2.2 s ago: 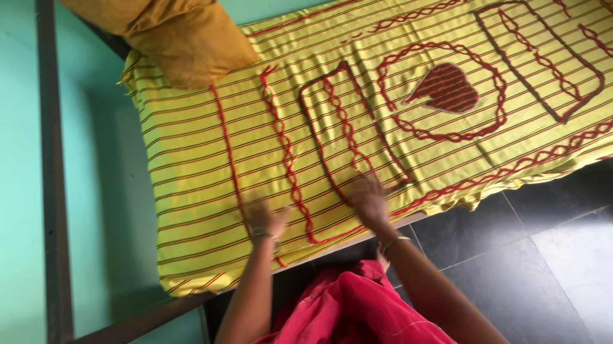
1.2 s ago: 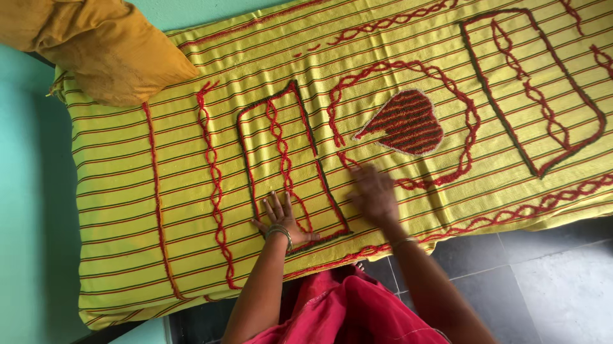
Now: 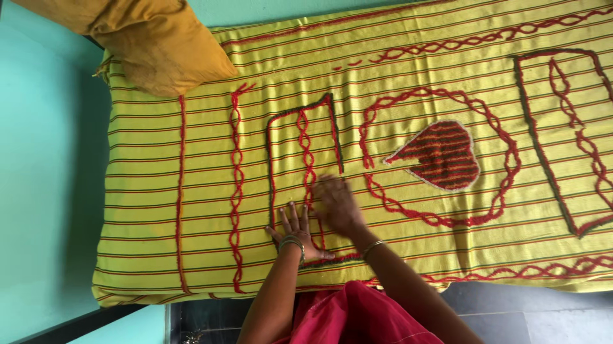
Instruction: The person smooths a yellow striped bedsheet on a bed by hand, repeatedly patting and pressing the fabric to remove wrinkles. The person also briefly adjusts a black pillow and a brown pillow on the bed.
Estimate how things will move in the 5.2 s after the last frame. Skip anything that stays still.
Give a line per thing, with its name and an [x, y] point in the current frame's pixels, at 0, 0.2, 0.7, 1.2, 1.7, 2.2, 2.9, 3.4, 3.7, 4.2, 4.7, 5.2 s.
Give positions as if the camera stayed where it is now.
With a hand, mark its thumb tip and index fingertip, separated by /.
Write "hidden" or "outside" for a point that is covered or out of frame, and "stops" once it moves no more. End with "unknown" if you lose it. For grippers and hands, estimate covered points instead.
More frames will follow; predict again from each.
yellow striped bedsheet: [431, 156] [426, 157] [421, 153] [411, 157] [410, 156] [417, 153] [394, 149] [390, 147] [390, 148] [388, 150] [378, 149] [389, 154]
left hand: [334, 256]/[304, 204] [326, 252]/[301, 205] [291, 175]/[278, 154] [291, 149]/[282, 129] [265, 126]/[251, 106] [276, 128]/[259, 112] [302, 171]/[283, 153] [388, 220]/[379, 192] [414, 221]/[408, 193] [404, 203]/[392, 177] [423, 185]/[417, 158] [388, 136]/[369, 115]
right hand: [316, 213]/[316, 188] [360, 185]/[372, 162] [301, 181]/[302, 157] [300, 146]/[302, 129] [368, 142]/[370, 134] [370, 127]/[387, 108] [421, 186]/[443, 169] [458, 225]/[474, 204] [437, 220]/[441, 198] [482, 199]/[493, 190] [491, 174]/[513, 161] [484, 142]/[502, 124]

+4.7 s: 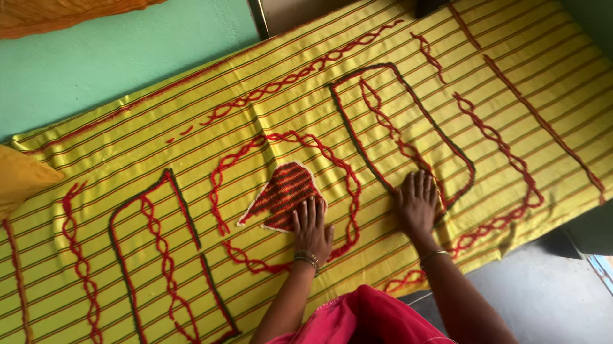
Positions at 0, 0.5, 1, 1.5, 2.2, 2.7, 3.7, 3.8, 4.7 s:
yellow striped bedsheet: [280, 199] [290, 202] [291, 206] [292, 210] [265, 197] [272, 197] [288, 201] [284, 199] [286, 193]
left hand: [332, 223]/[318, 198] [285, 184]/[261, 168] [283, 169]/[267, 151] [285, 171]/[268, 153] [350, 202]/[333, 177] [406, 213]/[390, 189] [435, 212]/[417, 187] [438, 211]/[420, 186] [434, 162]/[417, 136]
right hand: [393, 189]/[409, 171] [374, 164]/[384, 142] [309, 163]/[306, 141] [263, 156]/[258, 135] [358, 171]/[365, 147] [413, 215]/[414, 185] [522, 170]/[533, 149] [463, 179]/[459, 164] [451, 149]/[448, 127]

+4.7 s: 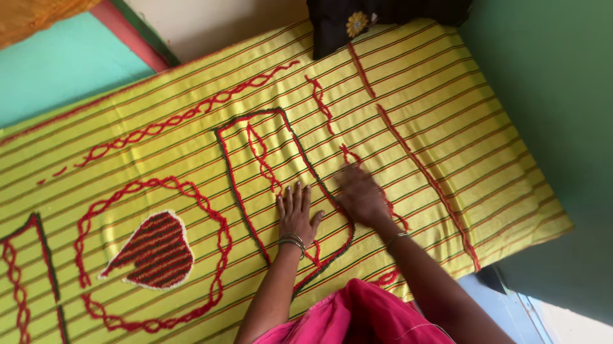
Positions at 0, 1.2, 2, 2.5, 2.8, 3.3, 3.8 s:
yellow striped bedsheet: [149, 252] [147, 248] [148, 246] [160, 237] [161, 229] [167, 208] [183, 198]
left hand: [322, 210]/[306, 184] [315, 158]/[303, 137] [313, 154]/[300, 132] [370, 167]/[352, 143] [395, 164]/[381, 137] stops
right hand: [339, 197]/[338, 174] [322, 147]/[315, 125] [385, 94]/[399, 74] [417, 143]/[431, 119] [397, 152]/[400, 138] [396, 124]/[397, 108] [417, 92]/[441, 72]

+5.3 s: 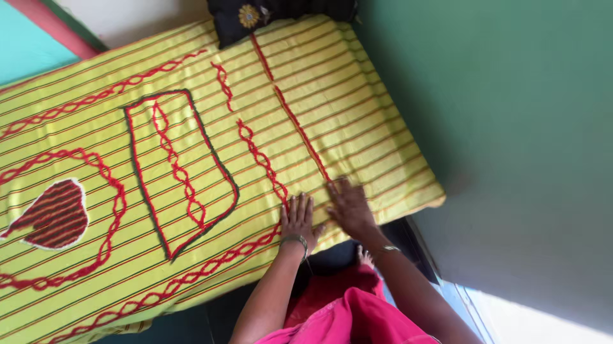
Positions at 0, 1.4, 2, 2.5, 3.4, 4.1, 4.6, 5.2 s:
yellow striped bedsheet: [50, 216] [70, 192] [49, 217] [39, 226] [43, 220] [33, 177] [24, 205] [27, 241]
left hand: [324, 225]/[310, 196] [347, 218]/[304, 181] [343, 216]/[308, 183] [329, 228]/[314, 198] [294, 166]/[283, 146] [254, 110]/[237, 89] [268, 97]/[252, 79] [171, 133]/[154, 112]
right hand: [328, 210]/[332, 183] [343, 130]/[364, 102] [378, 169]/[406, 155] [319, 221]/[319, 195] [293, 161]/[287, 141] [251, 72]/[251, 45] [290, 74]/[302, 53] [172, 122]/[177, 94]

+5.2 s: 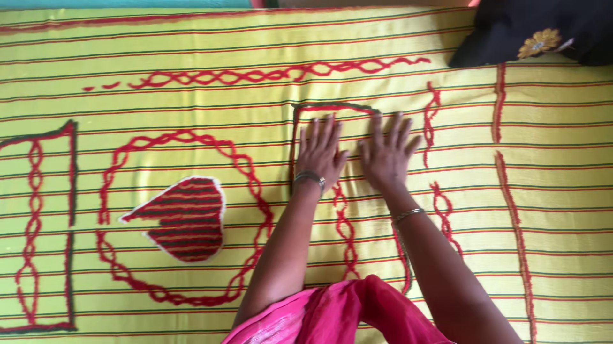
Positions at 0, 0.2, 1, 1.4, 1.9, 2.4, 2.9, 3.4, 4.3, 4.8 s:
yellow striped bedsheet: [180, 219] [180, 215] [188, 210] [189, 210] [200, 197] [200, 194] [204, 187] [196, 206] [222, 196] [218, 189]
left hand: [350, 150]/[341, 119] [313, 167]/[303, 139] [402, 264]/[387, 235] [408, 294]/[402, 264] [310, 286]/[301, 258] [209, 267]/[192, 245] [243, 232]/[223, 206] [243, 170]/[233, 143] [226, 142]/[220, 116] [117, 160]/[108, 138]
right hand: [360, 141]/[379, 111] [315, 165]/[323, 136] [405, 246]/[416, 219] [421, 282]/[439, 254] [313, 277]/[329, 248] [233, 271]/[244, 234] [251, 222]/[271, 192] [240, 158]/[250, 130] [231, 124]/[246, 104] [135, 154]/[145, 129]

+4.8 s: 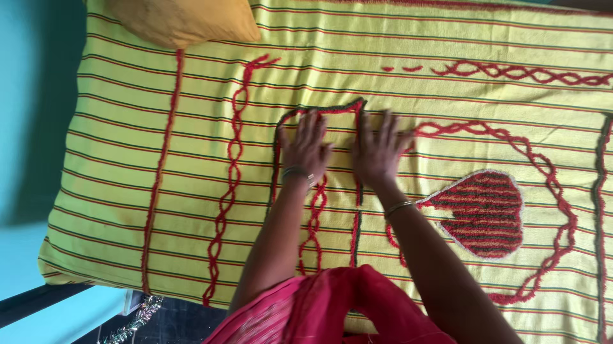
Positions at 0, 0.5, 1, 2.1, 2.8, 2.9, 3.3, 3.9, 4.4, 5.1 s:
yellow striped bedsheet: [475, 212] [464, 218] [470, 210] [519, 225] [507, 249] [504, 244] [500, 238] [489, 213] [482, 202] [419, 220]
left hand: [333, 144]/[325, 116] [292, 188]/[275, 164] [396, 263]/[384, 234] [311, 276]/[303, 252] [287, 261]/[267, 215] [280, 261]/[256, 214] [263, 239]/[254, 203] [233, 155]/[213, 127] [243, 141]/[222, 112] [169, 142]/[154, 142]
right hand: [351, 141]/[367, 114] [369, 193]/[387, 163] [404, 257]/[416, 230] [371, 271]/[380, 250] [310, 257]/[320, 242] [343, 230]/[361, 215] [260, 207]/[263, 187] [300, 148]/[305, 130] [315, 128]/[334, 101] [233, 169]/[237, 145]

